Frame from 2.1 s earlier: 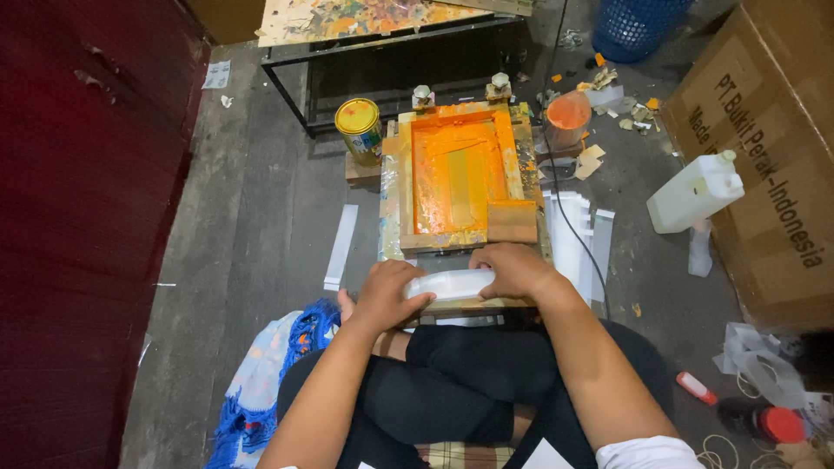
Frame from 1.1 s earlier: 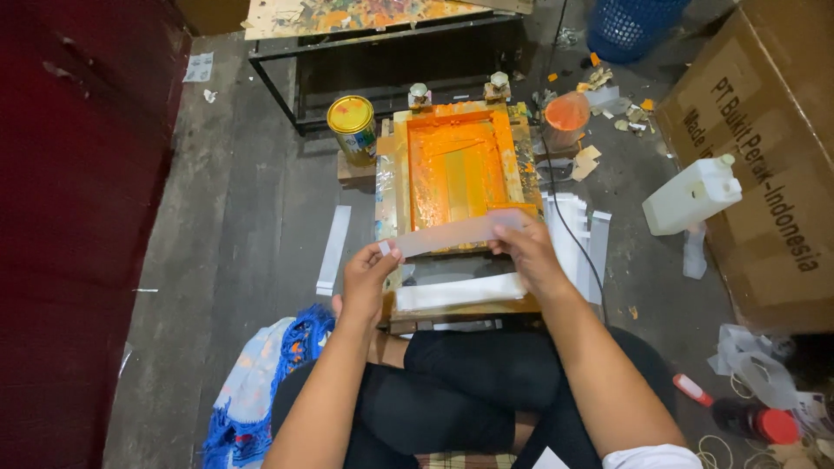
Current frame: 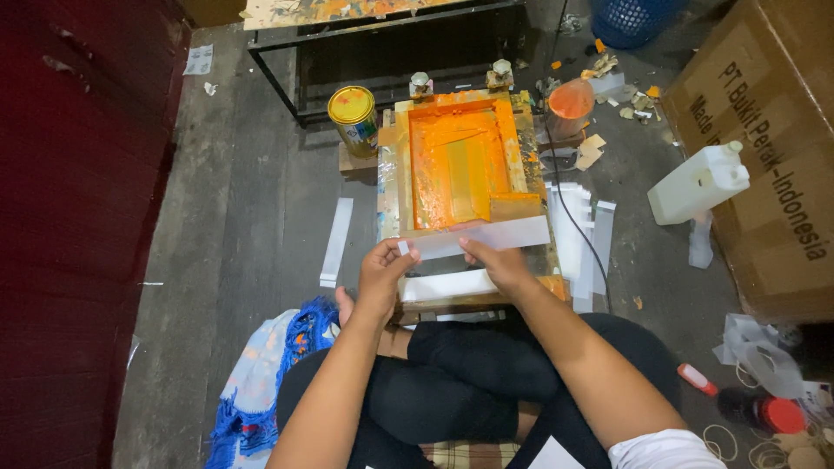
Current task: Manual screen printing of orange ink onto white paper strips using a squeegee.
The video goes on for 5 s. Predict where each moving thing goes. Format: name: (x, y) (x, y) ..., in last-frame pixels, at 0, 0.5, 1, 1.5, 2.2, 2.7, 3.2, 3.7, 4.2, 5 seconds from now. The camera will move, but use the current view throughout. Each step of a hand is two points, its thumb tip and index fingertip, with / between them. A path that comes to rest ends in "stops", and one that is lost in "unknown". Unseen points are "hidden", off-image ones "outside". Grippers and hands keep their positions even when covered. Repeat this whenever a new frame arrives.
translucent white paper strip: (473, 237) (436, 232) (423, 231) (403, 250) (409, 242) (432, 228) (433, 225) (438, 223) (450, 222) (482, 233)
left hand: (419, 253)/(414, 244) (385, 243)/(381, 233) (371, 238)/(367, 226) (420, 249)/(420, 229) (408, 245)/(406, 239) (382, 236)/(378, 229) (376, 235)/(370, 228) (378, 238)/(376, 229) (388, 242)/(384, 228) (420, 255)/(416, 238)
right hand: (460, 240)/(464, 250) (476, 222)/(472, 218) (485, 220)/(478, 211) (460, 244)/(455, 234) (468, 241)/(465, 232) (488, 225)/(488, 211) (491, 221)/(491, 211) (510, 212)/(498, 211) (497, 217)/(510, 195) (465, 243)/(464, 254)

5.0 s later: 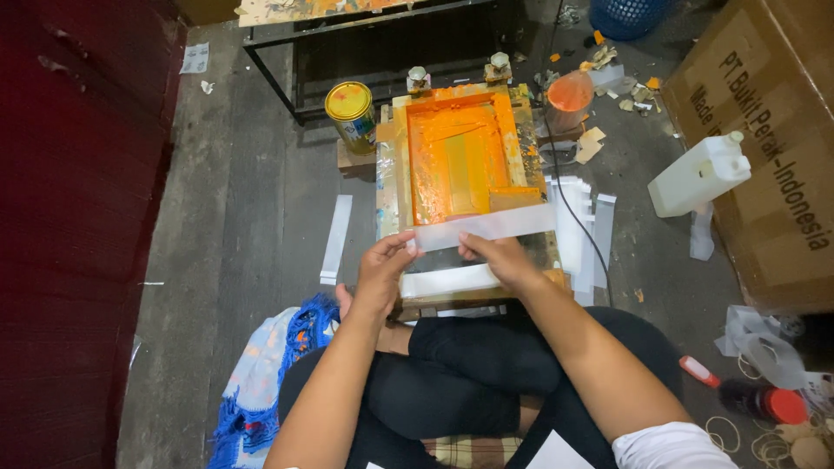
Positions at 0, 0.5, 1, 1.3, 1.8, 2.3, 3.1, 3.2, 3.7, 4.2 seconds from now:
translucent white paper strip: (480, 227) (483, 229) (441, 228) (432, 228) (426, 225) (459, 222) (457, 231) (453, 242) (452, 263) (452, 243)
wooden screen frame with orange ink: (457, 164) (457, 164) (457, 164) (457, 164) (457, 164) (457, 164) (457, 164) (457, 157) (460, 159) (460, 128)
wooden squeegee: (516, 199) (516, 199) (516, 199) (516, 199) (516, 199) (516, 199) (516, 199) (516, 199) (503, 212) (568, 132)
left hand: (417, 249)/(413, 233) (423, 251)/(415, 237) (385, 239)/(378, 229) (376, 236)/(364, 231) (374, 235)/(357, 226) (414, 254)/(408, 229) (450, 287)/(452, 263) (447, 287)/(448, 265) (432, 310)/(438, 284) (447, 269)/(447, 247)
right hand: (463, 237)/(462, 248) (463, 237)/(466, 252) (483, 220)/(475, 209) (485, 217)/(474, 207) (487, 214)/(481, 204) (502, 204)/(508, 189) (488, 201)/(478, 173) (494, 211)/(479, 178) (500, 222)/(487, 192) (493, 175)/(510, 141)

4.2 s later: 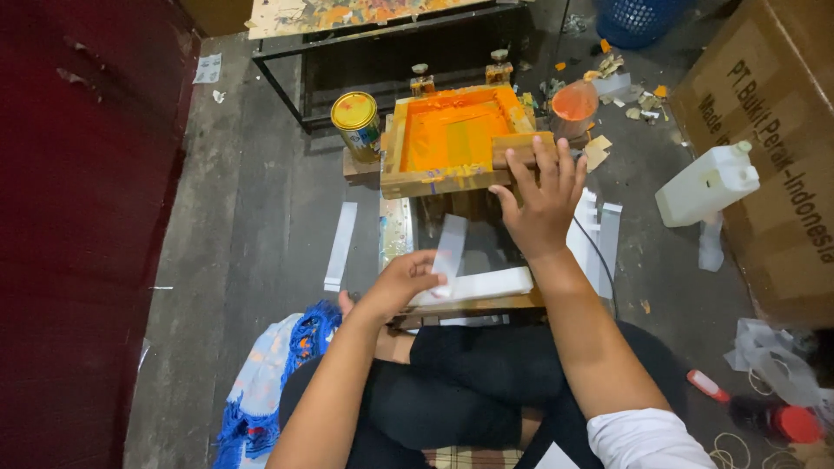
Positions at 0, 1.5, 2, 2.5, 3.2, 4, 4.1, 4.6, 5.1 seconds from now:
translucent white paper strip: (448, 254) (451, 221) (436, 245) stops
wooden screen frame with orange ink: (457, 139) (453, 139) (454, 142) (454, 164) (448, 170) stops
wooden squeegee: (521, 151) (504, 139) (500, 145) (502, 206) (460, 182) (427, 189) (425, 206) (421, 169) (420, 176)
left hand: (443, 280)/(444, 258) (475, 279)/(458, 253) (464, 270)/(454, 244) (413, 251)/(401, 230) stops
right hand: (490, 186)/(507, 153) (489, 192)/(504, 160) (488, 196)/(507, 162) (489, 239)/(494, 198) (498, 200)/(492, 188) (466, 208)/(455, 194) (465, 213)/(455, 204) (468, 196)/(456, 183) (465, 210)/(455, 188)

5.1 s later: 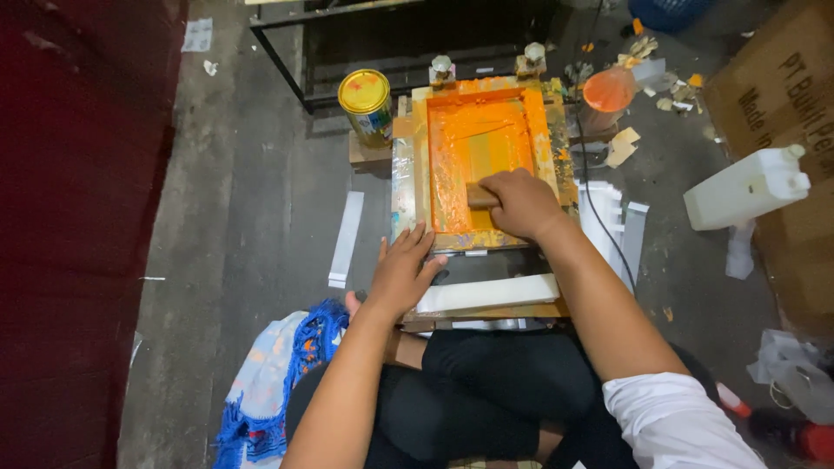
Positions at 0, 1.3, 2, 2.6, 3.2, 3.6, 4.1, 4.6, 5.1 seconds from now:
wooden squeegee: (495, 195) (491, 206) (493, 178) (495, 216) (492, 186) (493, 196) (493, 206) (490, 182) (491, 222)
right hand: (497, 208)/(485, 183) (499, 214)/(482, 195) (503, 189)/(490, 170) (501, 225)/(486, 208) (501, 196)/(488, 180) (498, 210)/(482, 184) (505, 216)/(486, 204) (496, 194)/(483, 172) (502, 231)/(485, 225)

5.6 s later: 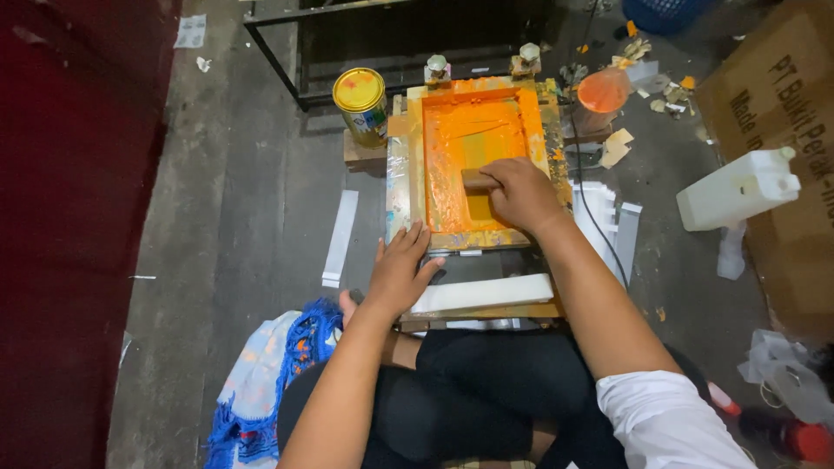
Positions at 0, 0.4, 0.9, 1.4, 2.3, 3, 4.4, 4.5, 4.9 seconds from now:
wooden squeegee: (490, 180) (493, 185) (492, 208) (491, 173) (491, 186) (492, 214) (494, 218) (492, 209) (490, 176)
right hand: (500, 188)/(484, 174) (497, 197)/(484, 174) (502, 217)/(487, 206) (498, 186)/(484, 166) (501, 197)/(487, 180) (497, 221)/(484, 207) (499, 226)/(494, 228) (501, 220)/(484, 211) (493, 188)/(480, 172)

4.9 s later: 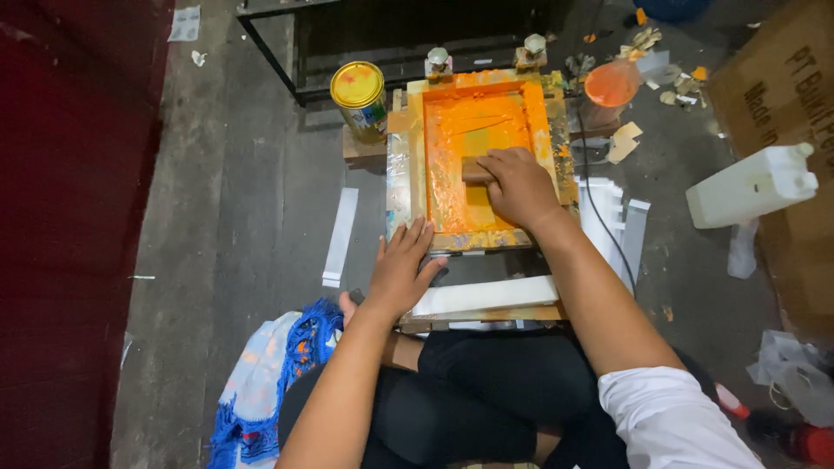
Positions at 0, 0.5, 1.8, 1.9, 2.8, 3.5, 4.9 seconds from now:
wooden squeegee: (490, 169) (491, 209) (499, 204) (495, 194) (495, 212) (546, 209) (555, 194)
left hand: (446, 257)/(430, 224) (445, 267)/(429, 237) (444, 266)/(427, 235) (445, 266)/(427, 235) (448, 269)/(431, 237) (447, 257)/(430, 232) (406, 247)/(399, 217)
right hand: (493, 182)/(480, 165) (497, 220)/(482, 208) (503, 213)/(494, 203) (501, 201)/(493, 197) (493, 222)/(483, 214) (558, 222)/(540, 200) (533, 227)/(532, 196)

